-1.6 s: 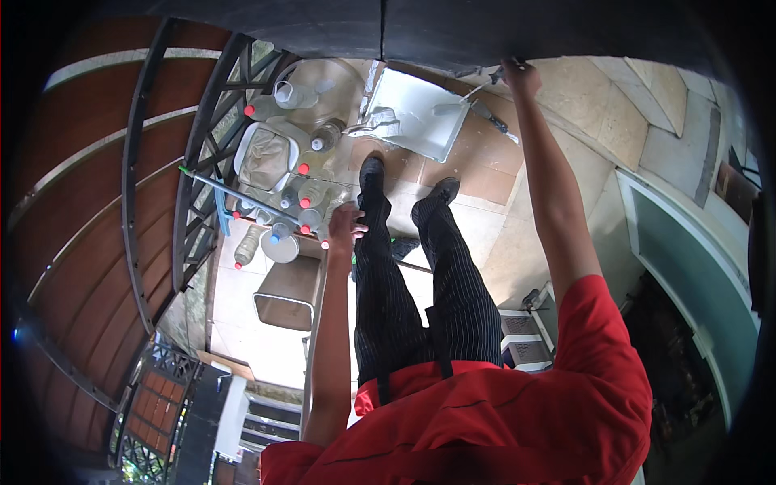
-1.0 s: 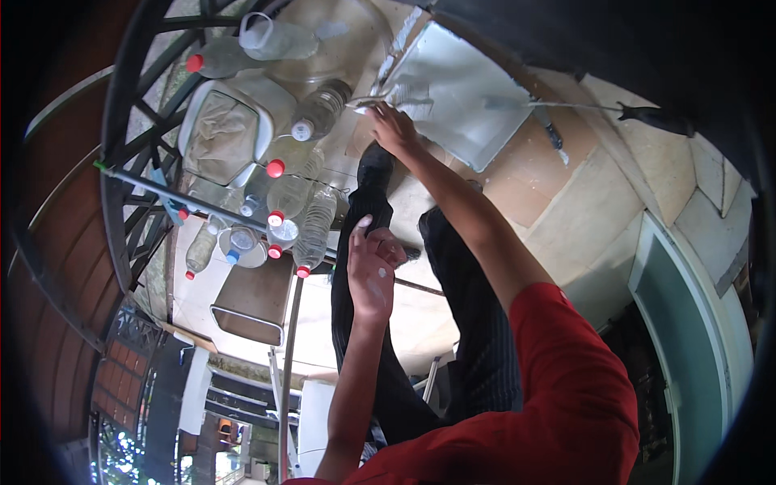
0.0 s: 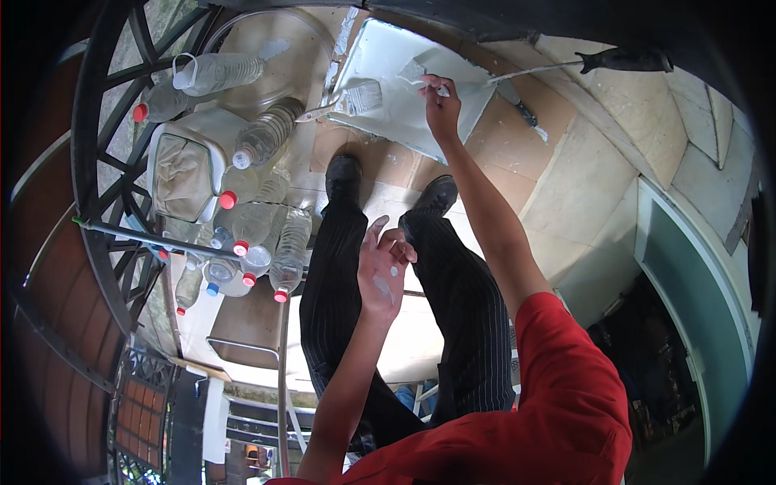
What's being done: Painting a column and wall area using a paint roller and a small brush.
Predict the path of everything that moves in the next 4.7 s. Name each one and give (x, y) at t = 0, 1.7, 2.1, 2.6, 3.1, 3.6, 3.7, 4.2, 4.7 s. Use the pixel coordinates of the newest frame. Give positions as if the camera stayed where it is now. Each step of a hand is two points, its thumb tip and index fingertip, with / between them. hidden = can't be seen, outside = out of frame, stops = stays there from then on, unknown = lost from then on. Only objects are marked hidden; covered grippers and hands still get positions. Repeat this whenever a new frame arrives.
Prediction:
wide paintbrush with white handle: (423, 80) (692, 312) (707, 357) hidden hidden hidden hidden hidden hidden
left hand: (367, 238)/(389, 221) (277, 183)/(301, 147) (309, 232)/(330, 191) unknown
right hand: (428, 88)/(432, 85) (596, 150)/(570, 145) (602, 171)/(584, 167) unknown

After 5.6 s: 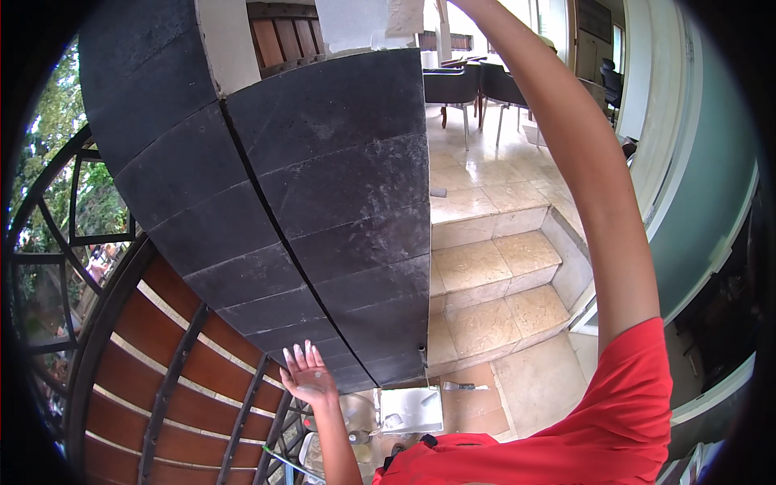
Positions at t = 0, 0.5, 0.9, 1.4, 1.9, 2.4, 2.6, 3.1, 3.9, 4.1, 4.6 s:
wide paintbrush with white handle: (406, 13) (400, 11) (402, 10) (406, 17) (377, 21) (382, 18) (387, 25) (373, 23) (367, 21) (353, 28) (339, 26)
left hand: (279, 370)/(285, 347) (283, 379)/(289, 359) (283, 391)/(288, 370) (281, 401)/(286, 382) (279, 410)/(283, 390) (274, 421)/(275, 400) (276, 418)/(278, 398) (276, 422)/(278, 404) (276, 426)/(279, 409) stops

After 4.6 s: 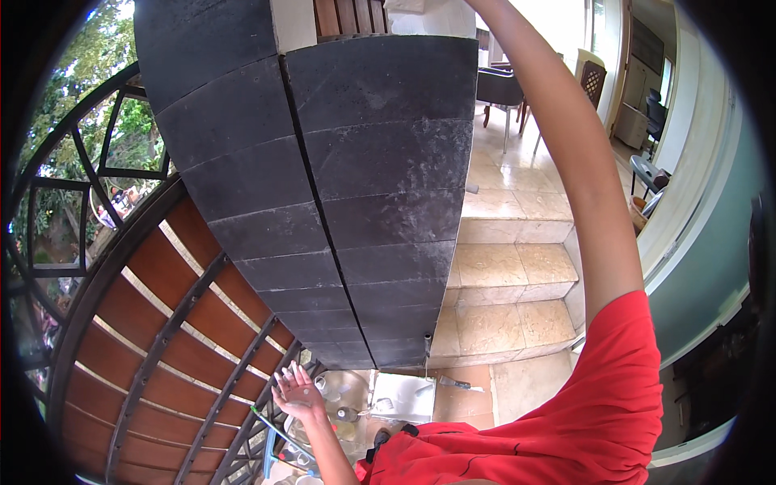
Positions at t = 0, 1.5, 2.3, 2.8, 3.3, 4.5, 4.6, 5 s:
wide paintbrush with white handle: (405, 6) (417, 7) (443, 8) (446, 15) (465, 24) (472, 19) (472, 19) (451, 6)
right hand: outside outside outside (490, 9)/(511, 16) (518, 21)/(518, 26) outside outside outside

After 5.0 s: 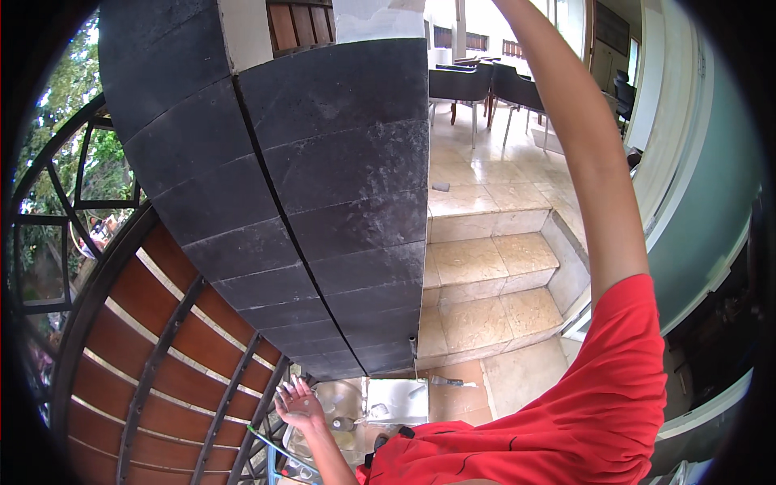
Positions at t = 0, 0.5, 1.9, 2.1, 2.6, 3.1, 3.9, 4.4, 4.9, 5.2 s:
wide paintbrush with white handle: (407, 5) (401, 3) outside outside outside outside outside outside (344, 4) (340, 6)
left hand: (274, 398)/(279, 385) (277, 396)/(281, 384) (275, 403)/(278, 390) (275, 402)/(280, 388) (258, 128)/(290, 112) (276, 11)/(277, 15) (306, 1)/(293, 9) outside/(295, 3) outside/(295, 2) outside/(289, 3)

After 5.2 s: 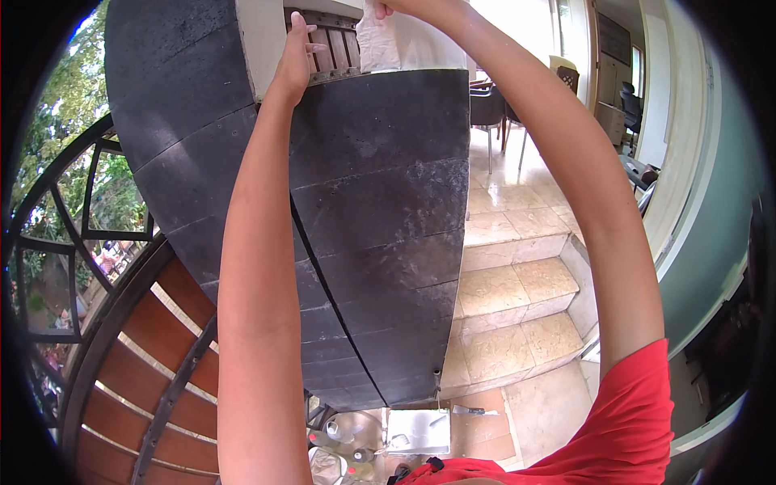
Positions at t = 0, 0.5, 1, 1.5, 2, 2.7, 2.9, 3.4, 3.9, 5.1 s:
wide paintbrush with white handle: (378, 30) (408, 8) (406, 14) outside (423, 7) outside outside (370, 26) outside outside
left hand: (293, 18)/(315, 24) (304, 14)/(321, 20) (312, 16)/(321, 25) (331, 12)/(329, 23) (333, 12)/(331, 20) (333, 11)/(329, 20) (327, 10)/(326, 19) (322, 10)/(320, 19) (327, 24)/(307, 22) (328, 31)/(304, 25)

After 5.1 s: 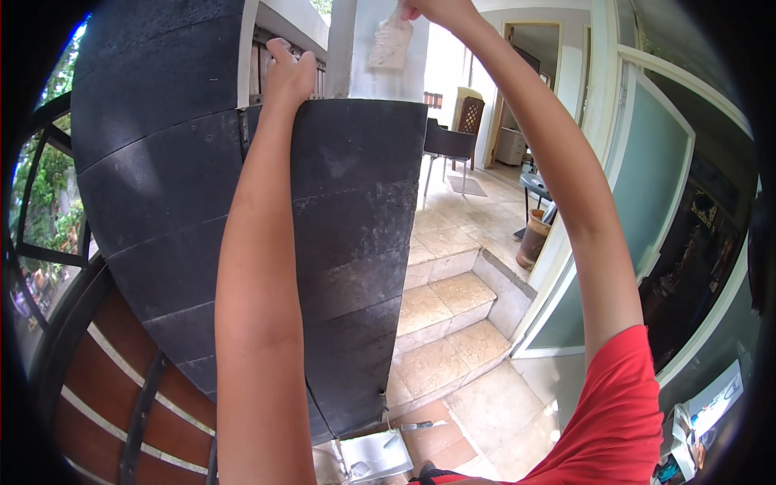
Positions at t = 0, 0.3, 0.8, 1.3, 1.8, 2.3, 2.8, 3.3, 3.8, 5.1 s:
wide paintbrush with white handle: (395, 29) (400, 54) (408, 21) (423, 57) (417, 64) (431, 62) (447, 60) (383, 60) (387, 53) (403, 61)
left hand: (307, 51)/(281, 40) (305, 51)/(278, 44) (296, 52)/(271, 47) (291, 56)/(267, 47) (293, 55)/(269, 48) (292, 54)/(268, 45) (297, 56)/(273, 46) (296, 58)/(280, 52) (293, 52)/(282, 52) (298, 53)/(272, 46)
right hand: outside (409, 8)/(429, 4) outside (428, 14)/(444, 7) (417, 24)/(433, 7) outside (478, 15)/(490, 18) (378, 12)/(398, 3) outside (416, 5)/(435, 2)

